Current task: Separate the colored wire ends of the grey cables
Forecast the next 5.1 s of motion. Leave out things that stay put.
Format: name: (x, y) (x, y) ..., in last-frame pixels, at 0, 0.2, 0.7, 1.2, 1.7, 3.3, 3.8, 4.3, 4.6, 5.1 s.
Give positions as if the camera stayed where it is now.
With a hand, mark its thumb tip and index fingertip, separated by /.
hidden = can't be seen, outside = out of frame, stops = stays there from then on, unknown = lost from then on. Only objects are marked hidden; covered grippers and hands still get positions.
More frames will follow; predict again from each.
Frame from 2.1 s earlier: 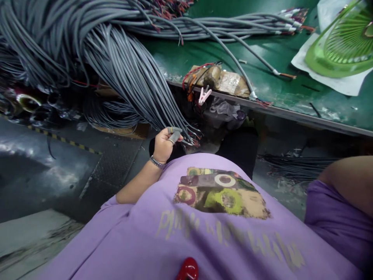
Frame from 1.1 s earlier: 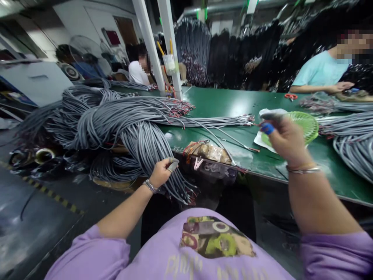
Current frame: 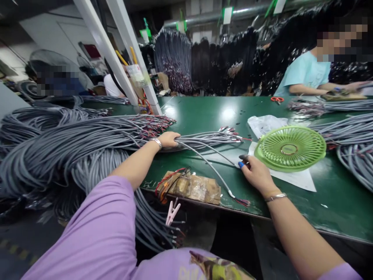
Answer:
bunch of grey cables with colored wire ends: (195, 139) (189, 128) (181, 137) (179, 139) (183, 138) (142, 223) outside outside (123, 261) outside
left hand: (179, 145)/(178, 143) (177, 131)/(175, 128) (174, 144)/(172, 141) (176, 150)/(172, 140) (181, 148)/(174, 137) (145, 194)/(148, 186) outside (145, 273)/(159, 258) (153, 240)/(162, 241) (160, 279)/outside
right hand: (241, 164)/(240, 158) (246, 160)/(245, 155) (250, 160)/(248, 153) (250, 161)/(248, 155) (250, 161)/(248, 154) (250, 160)/(246, 158) unknown

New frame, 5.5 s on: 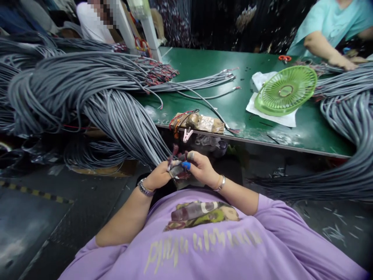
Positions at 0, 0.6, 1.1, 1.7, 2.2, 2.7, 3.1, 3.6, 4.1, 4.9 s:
bunch of grey cables with colored wire ends: (174, 163) (172, 159) (170, 160) (167, 159) (170, 155) (165, 155) (166, 155) (164, 155) (169, 149) (169, 151)
left hand: (183, 168)/(186, 169) (180, 158)/(178, 168) (183, 161)/(178, 168) (180, 156)/(179, 166) (184, 156)/(182, 163) (180, 152)/(179, 156) (180, 152)/(179, 157) (178, 153)/(177, 161) (185, 149)/(182, 157) (185, 151)/(183, 159)
right hand: (184, 163)/(183, 163) (178, 158)/(181, 158) (179, 153)/(181, 155) (176, 150)/(181, 154) (179, 150)/(184, 154) (180, 149)/(184, 153) (182, 152)/(187, 156) (192, 145)/(189, 152) (193, 126)/(184, 135) (196, 125)/(185, 135)

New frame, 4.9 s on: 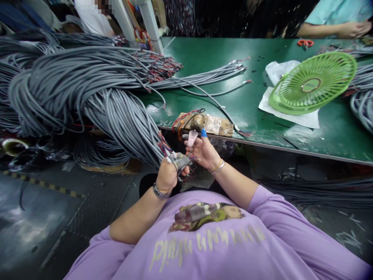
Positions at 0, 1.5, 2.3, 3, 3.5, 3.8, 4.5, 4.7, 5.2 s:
left hand: (189, 158)/(187, 166) (188, 159)/(188, 165) (191, 165)/(190, 173) (185, 160)/(186, 165) (190, 153)/(191, 159) stops
right hand: (201, 127)/(189, 139) (192, 147)/(190, 154) (190, 159)/(191, 160) (188, 157)/(191, 159) (195, 134)/(193, 144) (197, 131)/(191, 142) (197, 129)/(189, 139) stops

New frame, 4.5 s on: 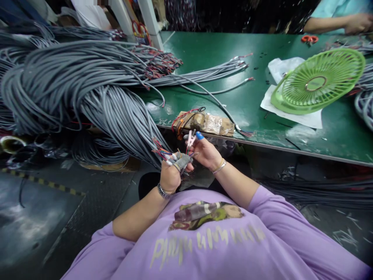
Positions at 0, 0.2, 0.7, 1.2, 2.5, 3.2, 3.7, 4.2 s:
bunch of grey cables with colored wire ends: (171, 158) (171, 155) (173, 156) (169, 157) (177, 164) (175, 162) (168, 161) (170, 161)
left hand: (188, 156)/(190, 161) (188, 152)/(190, 157) (189, 153)/(190, 158) (186, 154)/(187, 159) (193, 167)/(191, 173) (192, 166)/(191, 170) (186, 160)/(187, 167) (186, 160)/(187, 166)
right hand: (198, 129)/(189, 138) (197, 129)/(189, 139) (197, 126)/(189, 137) (197, 129)/(189, 136) (188, 159)/(191, 159) (186, 159)/(190, 160) (183, 155)/(187, 157) (189, 148)/(194, 152)

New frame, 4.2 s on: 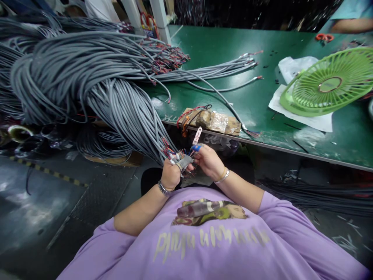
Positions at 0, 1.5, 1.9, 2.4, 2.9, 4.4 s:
bunch of grey cables with colored wire ends: (174, 157) (174, 157) (172, 151) (176, 146) (176, 150) (175, 150)
left hand: (191, 157)/(191, 163) (189, 156)/(189, 162) (189, 154)/(189, 160) (195, 150)/(192, 156) (195, 154)/(192, 161) (192, 148)/(192, 152)
right hand: (194, 146)/(198, 150) (191, 154)/(196, 157) (200, 134)/(194, 143) (203, 125)/(194, 137) (207, 124)/(193, 137) (200, 127)/(194, 136)

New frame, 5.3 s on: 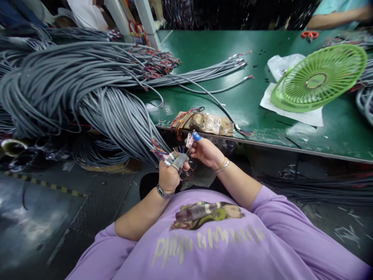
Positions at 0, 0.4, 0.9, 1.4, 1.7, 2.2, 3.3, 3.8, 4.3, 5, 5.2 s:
bunch of grey cables with colored wire ends: (169, 158) (170, 155) (170, 159) (172, 162) (178, 161) (176, 161) (171, 162) (171, 162) (171, 162) (166, 160) (167, 154)
left hand: (186, 155)/(186, 159) (185, 150)/(185, 154) (185, 157)/(185, 162) (187, 159)/(187, 166) (193, 165)/(191, 174) (191, 165)/(190, 172) (187, 163)/(188, 168) (187, 161)/(187, 167) (188, 161)/(187, 166) (183, 157)/(184, 161) (186, 152)/(187, 156)
right hand: (194, 130)/(189, 141) (193, 130)/(189, 138) (201, 131)/(191, 145) (188, 156)/(191, 156) (187, 153)/(191, 156) (186, 158)/(189, 159) (185, 159)/(187, 157) (184, 157)/(189, 158) (183, 157)/(188, 158) (196, 139)/(193, 147) (196, 130)/(188, 142)

